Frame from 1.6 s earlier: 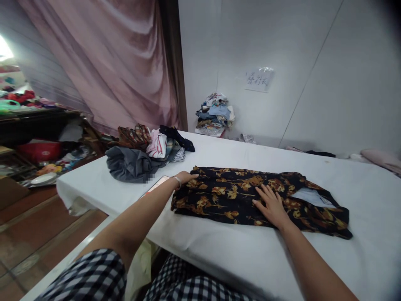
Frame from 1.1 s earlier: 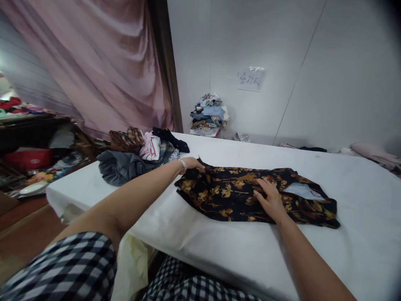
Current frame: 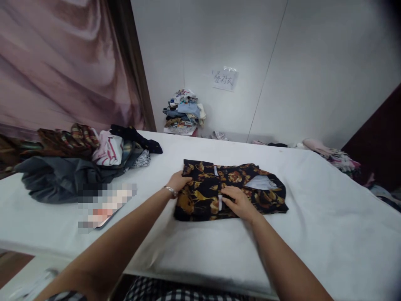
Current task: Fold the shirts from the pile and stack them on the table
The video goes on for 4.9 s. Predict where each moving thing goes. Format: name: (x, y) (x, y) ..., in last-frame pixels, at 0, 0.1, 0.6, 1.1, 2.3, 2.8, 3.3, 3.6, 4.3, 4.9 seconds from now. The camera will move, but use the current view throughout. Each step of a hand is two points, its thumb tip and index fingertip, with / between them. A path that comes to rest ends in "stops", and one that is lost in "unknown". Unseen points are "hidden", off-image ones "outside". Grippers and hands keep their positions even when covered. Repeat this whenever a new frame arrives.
black and gold floral shirt: (229, 189) (214, 193) (205, 194) (222, 193) (218, 197) (203, 190) (204, 188) (215, 146) (207, 210) (206, 214)
left hand: (192, 180)/(190, 177) (179, 181)/(177, 179) (177, 175)/(172, 174) (210, 179)/(209, 172) (219, 170)/(217, 165) (198, 170)/(194, 174) (200, 166)/(199, 166) (192, 143)/(192, 135) (181, 190)/(180, 190) (180, 201)/(176, 208)
right hand: (223, 199)/(218, 193) (224, 198)/(219, 192) (225, 197)/(219, 193) (231, 190)/(226, 188) (227, 211)/(227, 216) (228, 197)/(231, 199) (222, 192)/(223, 190) (240, 166)/(242, 161) (246, 207)/(246, 199) (242, 210)/(244, 201)

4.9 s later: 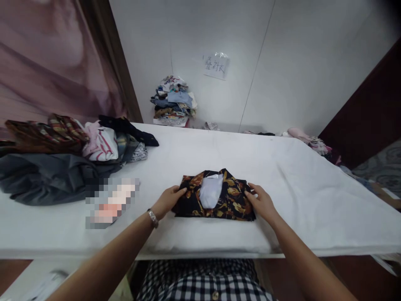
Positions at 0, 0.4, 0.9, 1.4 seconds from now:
left hand: (189, 188)/(185, 195) (191, 181)/(190, 183) (184, 187)/(182, 192) (192, 185)/(191, 178)
right hand: (246, 191)/(246, 183) (246, 184)/(242, 182) (245, 186)/(242, 186) (223, 195)/(222, 180)

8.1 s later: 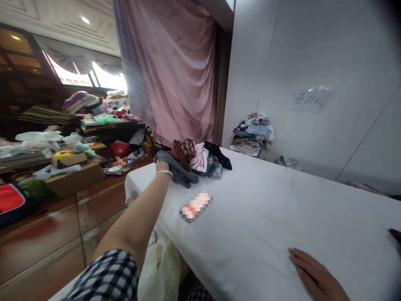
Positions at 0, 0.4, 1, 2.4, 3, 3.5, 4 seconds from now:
gray long-sleeved shirt: hidden (219, 139) (288, 230) (260, 237) (269, 243) (271, 246) (270, 247)
right hand: (298, 272)/(289, 258) (300, 267)/(292, 257) (330, 250)/(335, 235) (302, 222)/(298, 214) outside (293, 225)/(294, 219) (282, 209)/(286, 205)

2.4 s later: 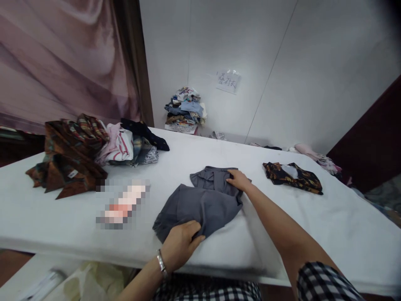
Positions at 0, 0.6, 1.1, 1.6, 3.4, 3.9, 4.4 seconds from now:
gray long-sleeved shirt: (202, 203) (208, 204) (210, 205) (209, 207) (210, 208) (210, 207) (217, 172)
left hand: (201, 236)/(195, 241) (200, 225)/(197, 226) (203, 225)/(204, 229) (209, 237)/(209, 227) (160, 177)/(162, 170) (189, 216)/(184, 215) (187, 158)/(185, 155)
right hand: (228, 179)/(226, 174) (282, 220)/(281, 220) (223, 183)/(224, 178) (215, 175)/(218, 170) (270, 192)/(268, 192) (232, 177)/(233, 176) unknown

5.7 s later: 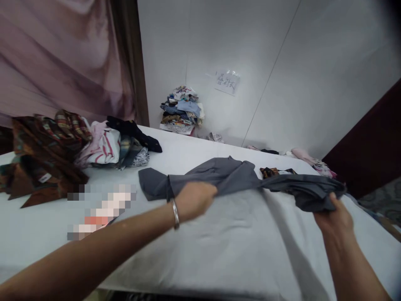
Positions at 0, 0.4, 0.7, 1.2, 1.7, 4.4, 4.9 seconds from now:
gray long-sleeved shirt: (232, 178) (220, 200) (219, 210) (215, 208) (216, 208) (195, 189) (200, 188)
left hand: (209, 196)/(211, 197) (243, 249)/(246, 250) (201, 188)/(199, 184) (180, 147)/(178, 146) (188, 195)/(183, 194) (152, 190)/(150, 192) (154, 201)/(152, 191)

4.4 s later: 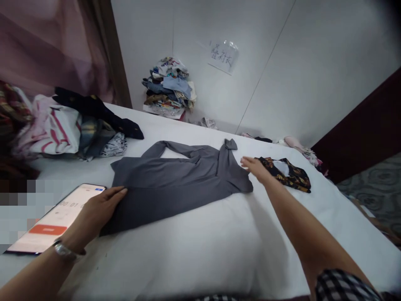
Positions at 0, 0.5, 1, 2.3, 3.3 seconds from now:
gray long-sleeved shirt: (182, 184) (187, 183) (186, 192) (189, 180) (185, 195)
left hand: (125, 188)/(125, 189) (127, 202)/(127, 189) (121, 206)/(124, 192) (232, 149)/(230, 148) (168, 115)/(172, 109)
right hand: (242, 159)/(243, 158) (261, 180)/(259, 177) (258, 189)/(256, 184) (232, 201)/(228, 189) (241, 195)/(242, 180)

